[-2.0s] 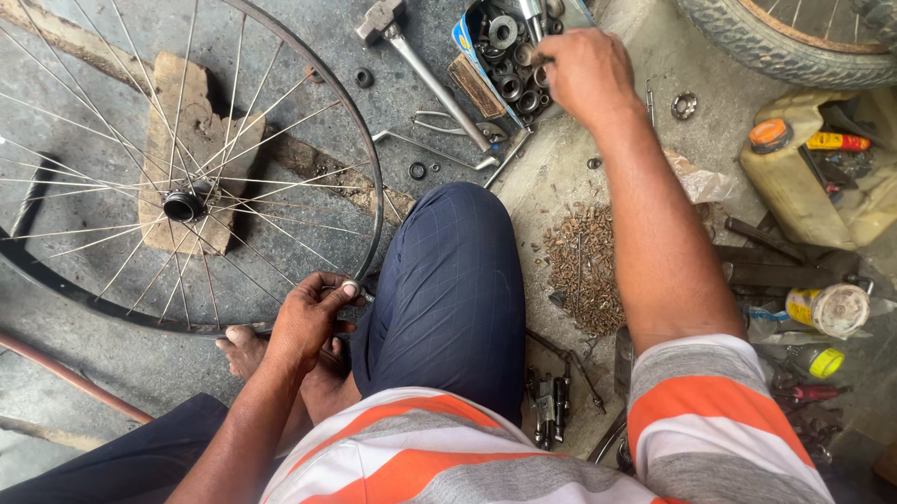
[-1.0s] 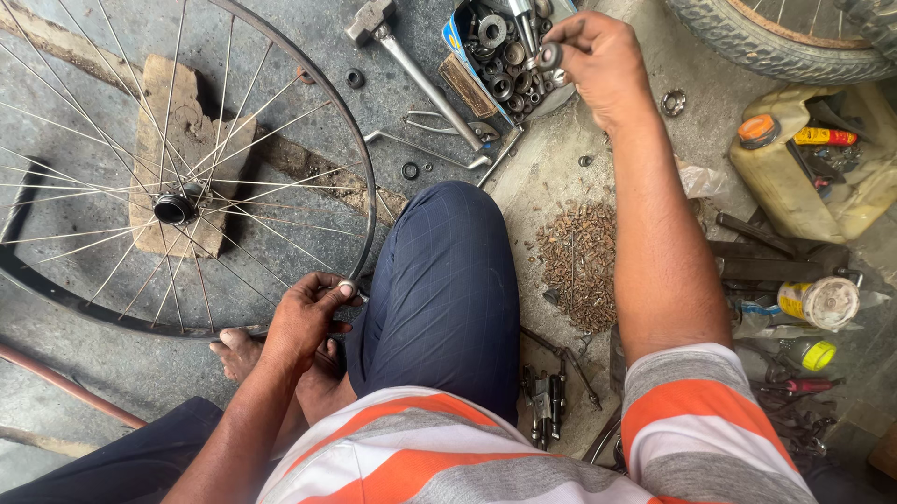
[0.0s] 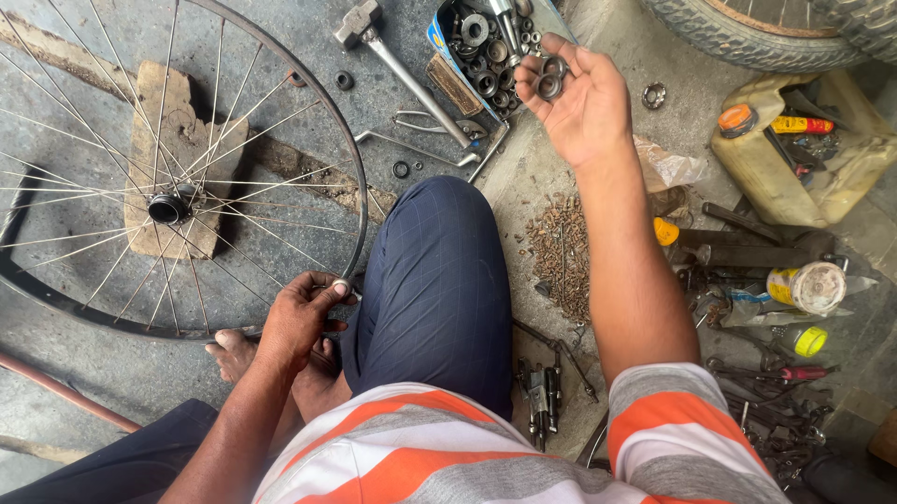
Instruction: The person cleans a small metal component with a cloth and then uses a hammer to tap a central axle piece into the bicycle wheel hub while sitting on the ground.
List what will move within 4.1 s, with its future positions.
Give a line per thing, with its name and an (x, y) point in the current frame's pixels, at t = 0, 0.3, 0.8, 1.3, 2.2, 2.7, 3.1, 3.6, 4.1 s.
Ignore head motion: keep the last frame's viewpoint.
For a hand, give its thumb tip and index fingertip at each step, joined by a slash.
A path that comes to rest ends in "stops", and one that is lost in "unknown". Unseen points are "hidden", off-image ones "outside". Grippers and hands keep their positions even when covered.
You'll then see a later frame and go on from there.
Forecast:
steel bearing cup: hidden hidden hidden hidden hidden hidden hidden (345, 277) (361, 240)
steel bearing cup: (548, 85) (549, 96) (555, 126) (571, 171) (568, 183) (565, 168) (576, 138) hidden hidden
steel bearing cup: (555, 67) (554, 73) (560, 98) (588, 134) (587, 154) (585, 142) hidden hidden hidden
left hand: (342, 285)/(343, 287) (343, 284)/(343, 287) (344, 284)/(345, 286) (345, 281)/(345, 284) (345, 280)/(345, 284) (346, 281)/(347, 283) (346, 280)/(346, 280) (333, 275)/(346, 262) (252, 233)/(365, 218)
right hand: (579, 52)/(547, 41) (584, 87)/(556, 41) (577, 134)/(565, 60) (589, 190)/(601, 103) (581, 202)/(593, 130) (579, 181)/(593, 112) (588, 130)/(586, 106) (492, 86)/(495, 68) (483, 80)/(484, 64)

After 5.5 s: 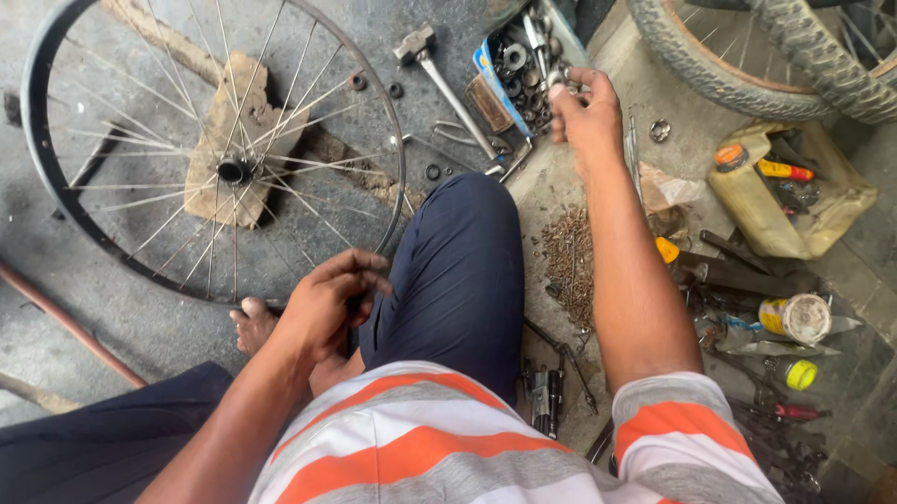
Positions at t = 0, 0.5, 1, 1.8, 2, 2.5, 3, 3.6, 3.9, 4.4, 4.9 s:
steel bearing cup: hidden (445, 234) (418, 239) (415, 274) (413, 272) (409, 276) (407, 302) (375, 273) (377, 274) (370, 278) (363, 261)
steel bearing cup: hidden hidden hidden (357, 302) (356, 298) (351, 301) (346, 326) hidden hidden hidden hidden
steel bearing cup: hidden (450, 213) (462, 230) (461, 261) (452, 260) (455, 255) (452, 269) (448, 292) (446, 292) (434, 265) hidden
left hand: (358, 285)/(382, 266) (435, 272)/(413, 222) (419, 269)/(413, 221) (415, 307)/(419, 256) (414, 303)/(416, 254) (405, 306)/(412, 257) (404, 334)/(408, 283) (376, 297)/(374, 255) (379, 299)/(377, 256) (377, 299)/(379, 263) (397, 271)/(396, 245)
right hand: (553, 93)/(561, 84) (457, 234)/(442, 188) (460, 247)/(462, 204) (473, 279)/(464, 246) (469, 275)/(457, 244) (483, 259)/(450, 243) (475, 269)/(436, 248) (471, 306)/(449, 269) (469, 309)/(449, 274) (448, 272)/(435, 247) (428, 251)/(429, 241)

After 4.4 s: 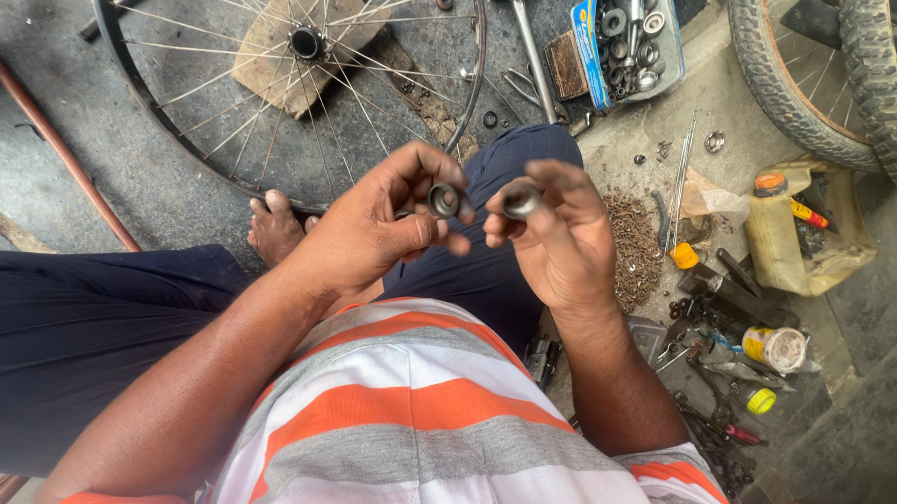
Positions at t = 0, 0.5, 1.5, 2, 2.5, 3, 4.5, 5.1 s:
steel bearing cup: (443, 200) (433, 181) (416, 149) (384, 149) (359, 122) (381, 141) hidden hidden
steel bearing cup: hidden hidden (386, 177) (359, 163) (337, 150) (355, 171) hidden (340, 187)
dirty green and tan cloth: hidden hidden hidden hidden hidden hidden outside (379, 204)
left hand: (447, 225)/(455, 186) (465, 201)/(467, 173) (402, 138)/(416, 135) (378, 154)/(382, 137) (347, 122)/(355, 115) (370, 141)/(377, 123) (319, 117)/(345, 122) (337, 122)/(364, 154)
right hand: (534, 213)/(527, 182) (496, 189)/(497, 178) (682, 202)/(686, 190) (705, 145)/(709, 134) (787, 383)/(778, 383) (650, 343)/(662, 335) outside (394, 174)/(370, 153)

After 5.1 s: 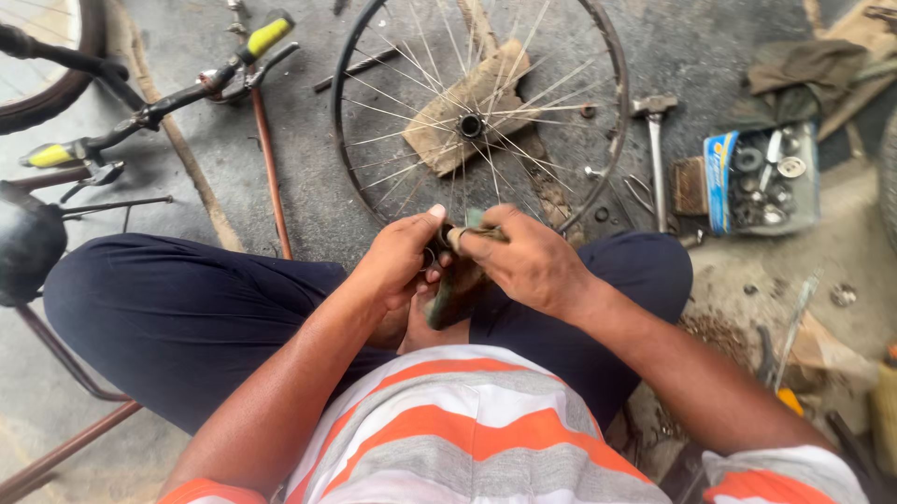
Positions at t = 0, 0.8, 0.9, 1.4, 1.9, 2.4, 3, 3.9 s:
dirty green and tan cloth: (457, 280) (457, 273) (470, 264) (459, 205) (466, 266) (469, 232) (445, 234) (462, 238)
left hand: (437, 209)/(452, 235) (416, 205)/(435, 225) (421, 204)/(439, 229) (442, 218)/(447, 233) (410, 200)/(433, 220) (423, 211)/(430, 233) (437, 229)/(432, 238) (449, 247)/(445, 235)
right hand: (474, 259)/(460, 241) (507, 226)/(497, 213) (503, 231)/(492, 214) (454, 251)/(442, 234) (523, 216)/(526, 207) (459, 276)/(460, 260) (446, 276)/(444, 264) (476, 249)/(473, 243)

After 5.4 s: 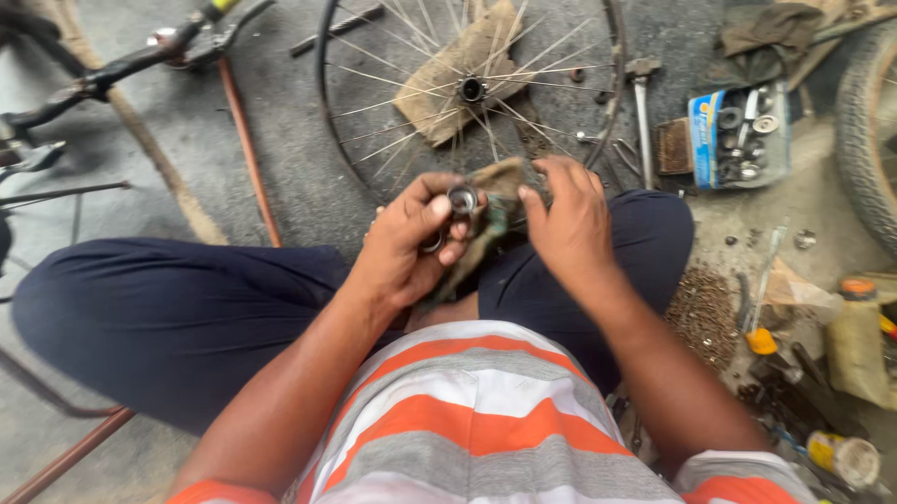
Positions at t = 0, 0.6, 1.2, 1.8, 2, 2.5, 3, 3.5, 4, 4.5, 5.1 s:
steel bearing cup: (461, 200) (499, 239) (507, 249) (506, 244) (508, 244) (506, 249) (507, 252) (507, 248) (505, 244) (521, 230) (500, 240)
steel bearing cup: (432, 242) (456, 280) (457, 256) (457, 284) (454, 255) (450, 254) (449, 251) stops
dirty green and tan cloth: (491, 210) (431, 194) stops
left hand: (441, 201)/(454, 185) (473, 241)/(478, 232) (482, 255)/(483, 237) (479, 244)/(490, 240) (483, 249)/(493, 236) (480, 249)/(498, 233) (482, 249)/(499, 233) (483, 251)/(498, 234) (499, 266)/(494, 229) (494, 262)/(498, 219) (490, 264)/(496, 220)
right hand: (524, 187)/(538, 157) (506, 260)/(504, 222) (517, 267)/(508, 231) (507, 266)/(512, 232) (510, 267)/(513, 228) (503, 272)/(516, 232) (503, 272)/(515, 238) (504, 266)/(518, 234) (500, 263)/(514, 224) (515, 251)/(517, 214) (499, 253)/(507, 220)

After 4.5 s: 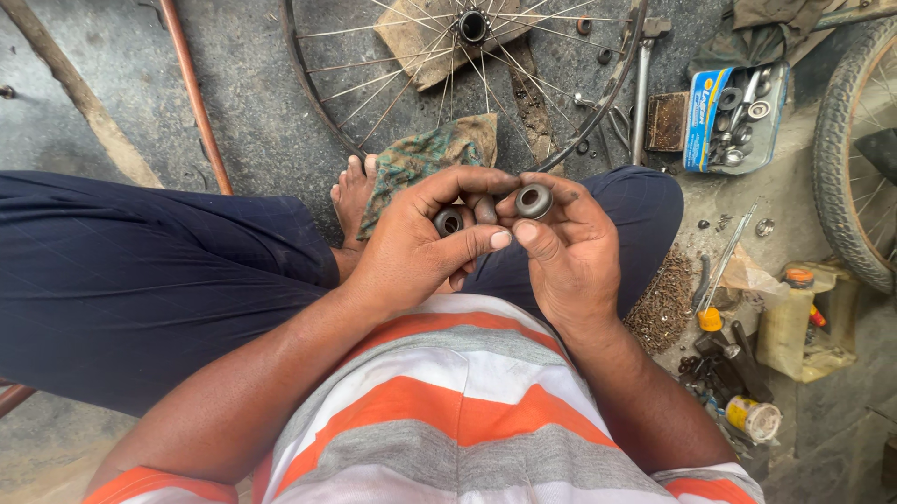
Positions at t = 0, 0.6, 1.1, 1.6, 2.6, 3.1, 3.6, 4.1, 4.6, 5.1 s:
steel bearing cup: (534, 202) (510, 212) (505, 213) (497, 220) hidden hidden hidden (544, 193) (511, 194) (516, 217)
steel bearing cup: (448, 221) (444, 219) (442, 222) (440, 226) hidden hidden hidden (494, 223) (445, 229) hidden
left hand: (505, 239)/(510, 187) (500, 241)/(507, 188) (504, 244)/(496, 193) (498, 246)/(493, 200) unknown
right hand: (527, 226)/(529, 182) (504, 226)/(521, 190) (496, 231)/(517, 188) (493, 232)/(504, 199) (646, 318)/(655, 308) outside (681, 374)/(683, 373) (571, 253)/(622, 194) (505, 221)/(520, 173) (509, 245)/(531, 195)

